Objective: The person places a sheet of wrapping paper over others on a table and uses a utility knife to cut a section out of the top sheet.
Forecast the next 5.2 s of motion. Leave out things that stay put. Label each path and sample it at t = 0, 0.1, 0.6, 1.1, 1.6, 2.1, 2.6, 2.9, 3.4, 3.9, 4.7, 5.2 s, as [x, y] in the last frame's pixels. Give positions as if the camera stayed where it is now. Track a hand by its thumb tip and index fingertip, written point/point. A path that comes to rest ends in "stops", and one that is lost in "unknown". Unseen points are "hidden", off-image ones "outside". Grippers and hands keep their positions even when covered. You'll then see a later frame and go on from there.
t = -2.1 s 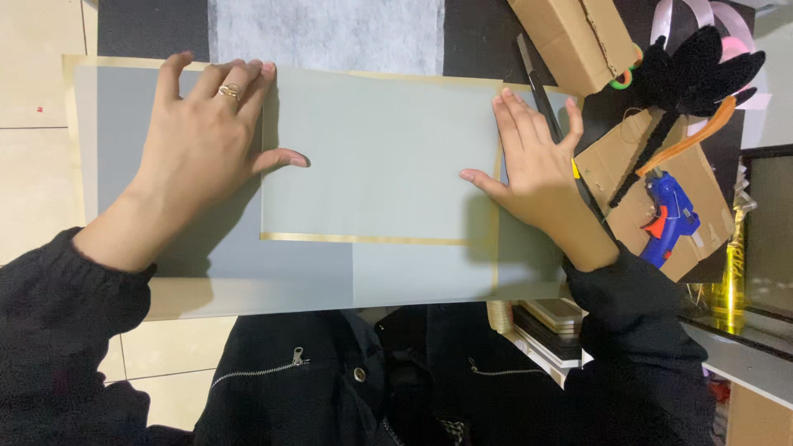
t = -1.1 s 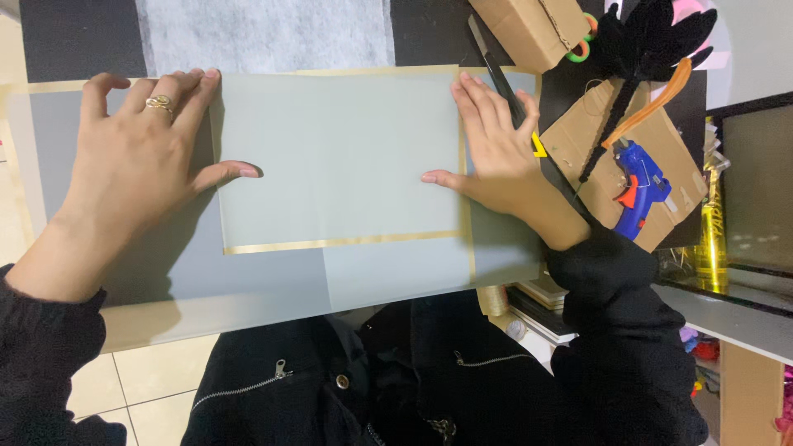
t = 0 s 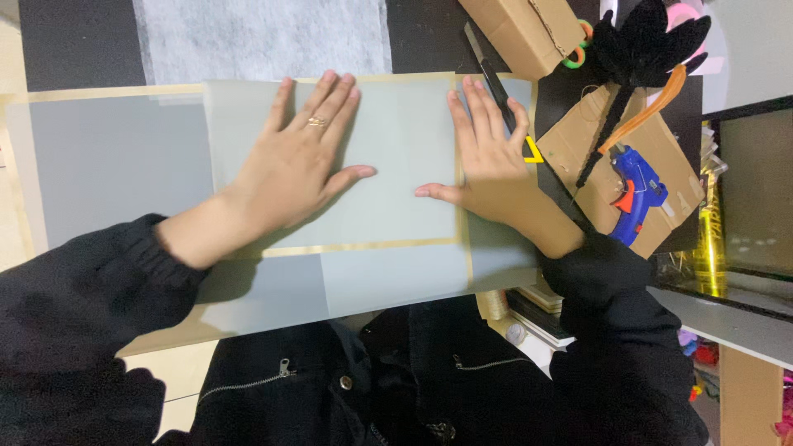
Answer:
left hand: [373, 171]/[355, 89] [375, 164]/[362, 87] [374, 164]/[364, 88] [373, 163]/[363, 88] [373, 162]/[362, 88] [426, 146]/[406, 84] [428, 143]/[424, 84] [413, 146]/[408, 85] [306, 144]/[285, 84] [239, 136]/[206, 85] [332, 145]/[311, 64] [344, 153]/[321, 71]
right hand: [413, 197]/[452, 96] [411, 198]/[452, 97] [373, 125]/[378, 82] [371, 143]/[377, 87] [421, 144]/[446, 93] [428, 147]/[459, 95] [432, 144]/[440, 92] stops

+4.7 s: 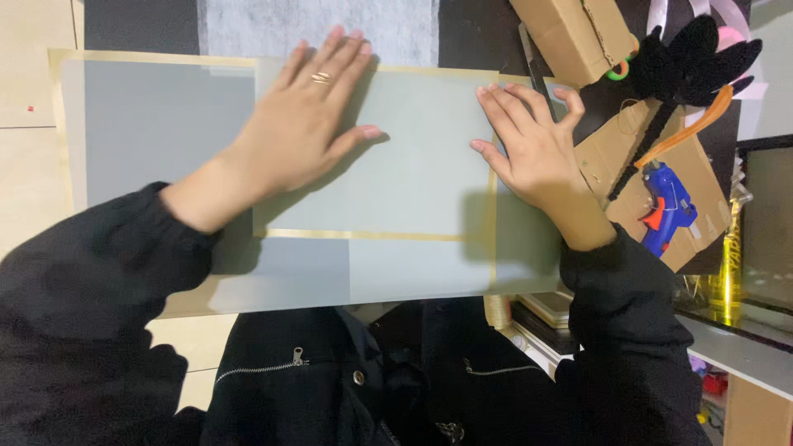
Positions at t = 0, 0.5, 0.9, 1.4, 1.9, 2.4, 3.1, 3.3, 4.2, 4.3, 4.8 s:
pale green gold-edged wrapping paper sheet: [375, 152] [374, 155] [374, 156] [373, 156] [356, 168] [354, 170] [354, 170] [354, 170] [353, 169] [354, 169] [360, 172]
left hand: [378, 133]/[366, 51] [388, 142]/[374, 59] [390, 151]/[383, 73] [393, 176]/[414, 129] [368, 262]/[404, 214] stops
right hand: [474, 141]/[482, 91] [474, 141]/[481, 91] [479, 137]/[481, 92] [475, 186]/[466, 156] [449, 265]/[443, 204] [448, 264]/[442, 204] [448, 265]/[442, 206] [448, 265]/[443, 206] [449, 254]/[435, 186] [421, 233]/[402, 180] [365, 148]/[359, 110]

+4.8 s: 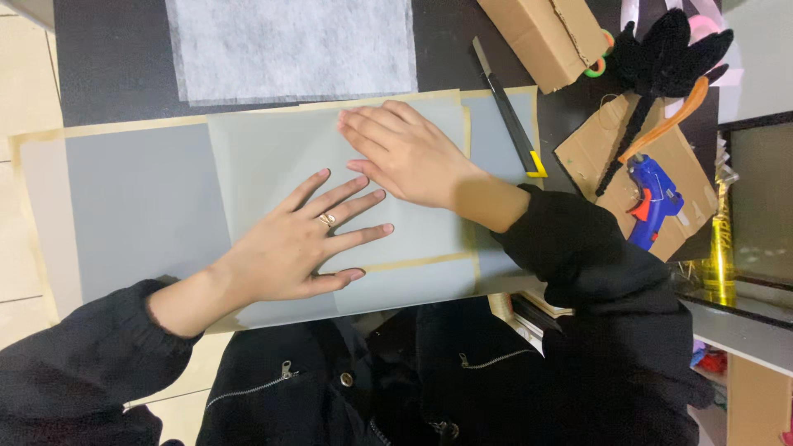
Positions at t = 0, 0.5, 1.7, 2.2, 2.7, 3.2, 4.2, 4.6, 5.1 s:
left hand: [362, 275]/[394, 228] [362, 276]/[394, 229] [326, 166]/[313, 115] [261, 169]/[233, 114] [262, 162]/[230, 115] [267, 161]/[229, 115] [268, 137]/[253, 109] [337, 125]/[351, 106] [368, 110]/[350, 104]
right hand: [351, 164]/[342, 127] [352, 152]/[340, 125] [355, 158]/[347, 131] [357, 158]/[341, 127] [363, 142]/[346, 113] [381, 160]/[409, 114] [401, 172]/[449, 114] stops

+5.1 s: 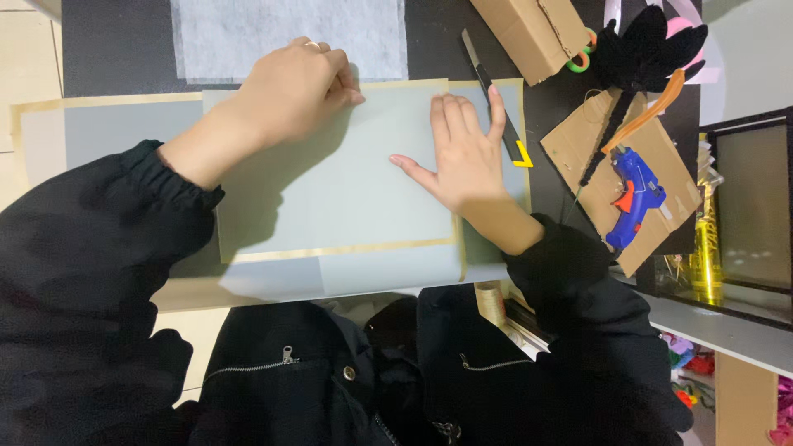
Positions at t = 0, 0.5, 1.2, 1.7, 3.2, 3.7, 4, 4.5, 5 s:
pale green gold-edged wrapping paper sheet: [333, 171] [332, 169] [334, 178] [331, 205] [390, 219] [408, 213] [385, 153] [313, 148] [346, 153]
left hand: [359, 95]/[342, 90] [364, 97]/[352, 97] [368, 108]/[371, 107] [366, 137]/[366, 140] [311, 157]/[310, 157] [279, 159]/[282, 154] [228, 95]/[233, 95] [238, 340]/[215, 316] [406, 279]/[409, 269]
right hand: [390, 154]/[437, 98] [390, 156]/[437, 100] [386, 113]/[390, 107] [418, 140]/[428, 144] [441, 145]/[447, 151] [462, 137]/[465, 140] [456, 71]/[463, 77] [434, 113]/[427, 114] [423, 122]/[431, 126]

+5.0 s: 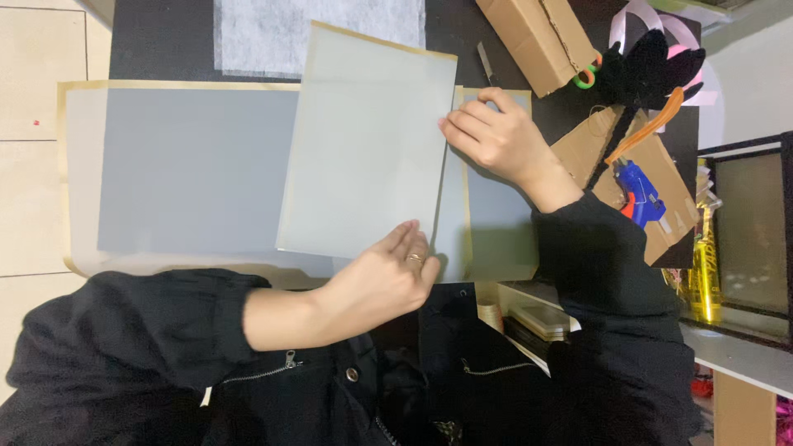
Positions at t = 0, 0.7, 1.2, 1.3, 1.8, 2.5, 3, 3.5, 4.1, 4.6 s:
black and yellow utility knife: [488, 71] [488, 71] [488, 71] [488, 71] [488, 71] [520, 83] [577, 108] [512, 141] [517, 181] [523, 182]
left hand: [418, 269]/[421, 259] [401, 105]/[435, 79] [438, 112]/[449, 91] [448, 109]/[448, 92] [448, 86]/[454, 52] [446, 85]/[455, 51] [445, 81]/[454, 51] [446, 77]/[456, 48] [445, 79]/[455, 50] [457, 189]/[453, 90]
right hand: [442, 123]/[448, 127] [452, 107]/[453, 111] [431, 168]/[435, 144] [427, 189]/[434, 155] [443, 258]/[443, 243] [507, 125]/[511, 103] [547, 139]/[550, 119] [441, 208]/[505, 165] [450, 242]/[506, 208] [450, 243]/[508, 214]

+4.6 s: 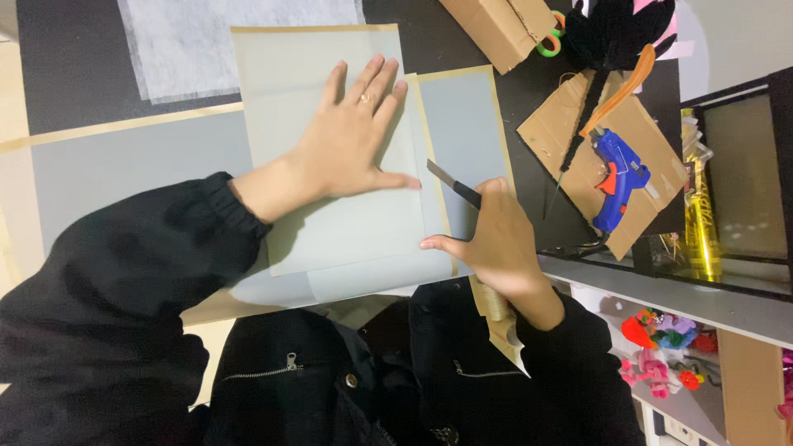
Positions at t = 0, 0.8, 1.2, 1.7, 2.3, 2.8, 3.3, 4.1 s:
black and yellow utility knife: [467, 192] [501, 256] [465, 281] [461, 275] [446, 278] [443, 277] stops
left hand: [421, 189]/[401, 82] [421, 200]/[404, 79] [423, 205]/[403, 79] [423, 204]/[402, 80] [426, 209]/[405, 130] [427, 250]/[413, 130] [432, 227]/[417, 131] [433, 256]/[417, 132]
right hand: [422, 245]/[480, 205] [515, 272]/[500, 240] [480, 300]/[476, 281] [476, 294]/[470, 276] [457, 306]/[454, 281] [452, 305]/[450, 280] stops

